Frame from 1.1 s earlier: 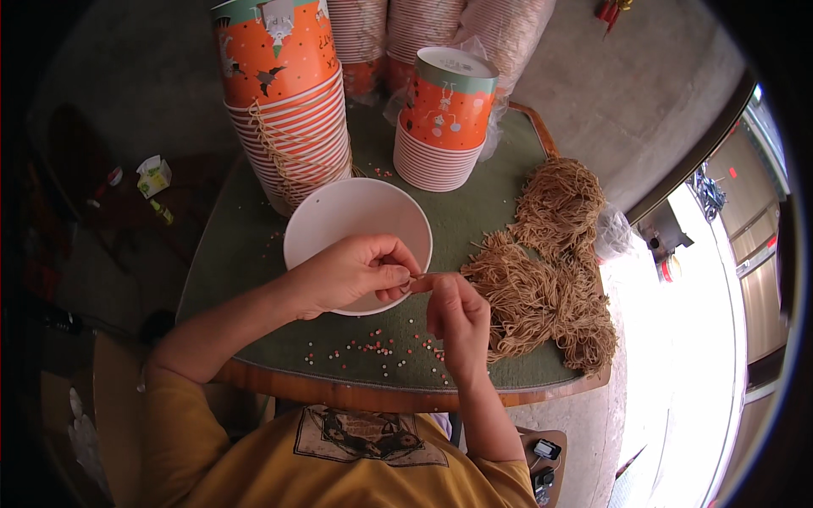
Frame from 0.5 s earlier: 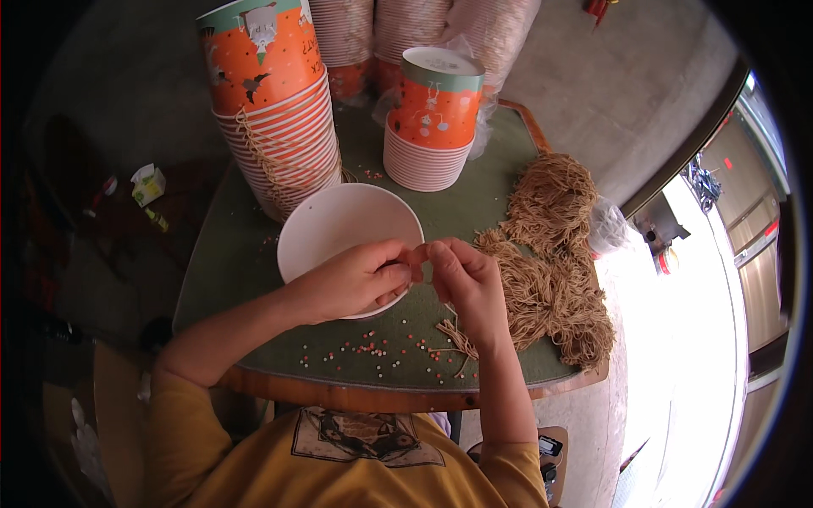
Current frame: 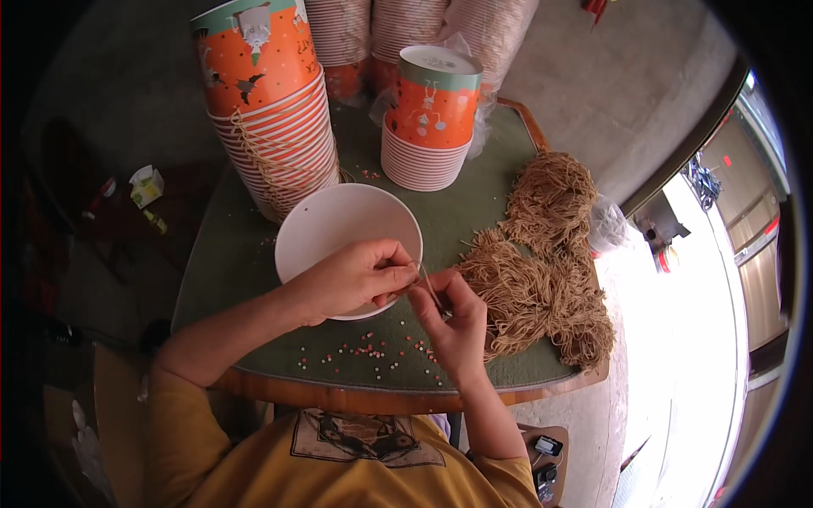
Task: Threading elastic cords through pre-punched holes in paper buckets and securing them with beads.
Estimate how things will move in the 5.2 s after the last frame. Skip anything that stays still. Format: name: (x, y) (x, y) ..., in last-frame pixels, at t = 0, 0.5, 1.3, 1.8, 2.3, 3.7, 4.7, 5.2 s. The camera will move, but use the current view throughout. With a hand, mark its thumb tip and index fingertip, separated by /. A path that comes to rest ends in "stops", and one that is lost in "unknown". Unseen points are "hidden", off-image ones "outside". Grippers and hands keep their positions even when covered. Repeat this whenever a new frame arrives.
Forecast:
tan elastic cord: (428, 284) (397, 285) (405, 282) (407, 284) (394, 291) (409, 288) (397, 309) (375, 328)
left hand: (414, 274)/(412, 283) (399, 276)/(405, 274) (399, 286)/(413, 265) (395, 291)/(402, 274) (386, 286)/(387, 276) (401, 294)/(411, 258) (374, 327)/(381, 317) (367, 317)/(385, 324)
right hand: (409, 294)/(420, 293) (401, 304)/(403, 286) (406, 293)/(414, 288) (406, 287)/(413, 294) (397, 298)/(407, 298) (414, 294)/(420, 287) (403, 328)/(404, 324) (371, 360)/(356, 365)

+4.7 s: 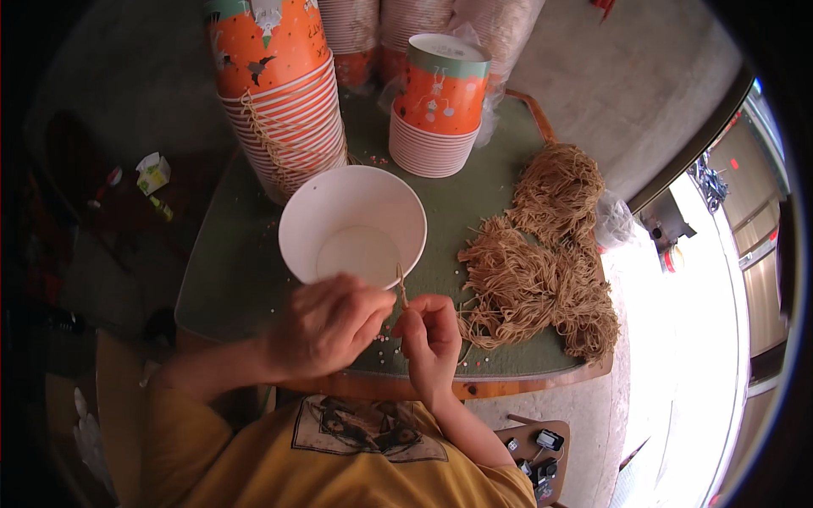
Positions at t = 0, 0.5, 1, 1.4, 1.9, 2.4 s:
orange paper bucket with white interior: (353, 231) (350, 229) (370, 208) (354, 208) (335, 258) (320, 256)
tan elastic cord: (403, 291) (380, 310) (353, 306) (352, 310) (366, 244) (342, 258)
left hand: (378, 308)/(386, 297) (372, 298)/(390, 306) (345, 265)/(361, 270) (375, 309)/(383, 291) (294, 253)/(281, 257) (405, 367)/(390, 312)
right hand: (408, 311)/(409, 307) (374, 343)/(359, 349) (352, 348)/(347, 347) (360, 370)/(356, 363) (508, 263)/(495, 292) (433, 271)/(421, 288)

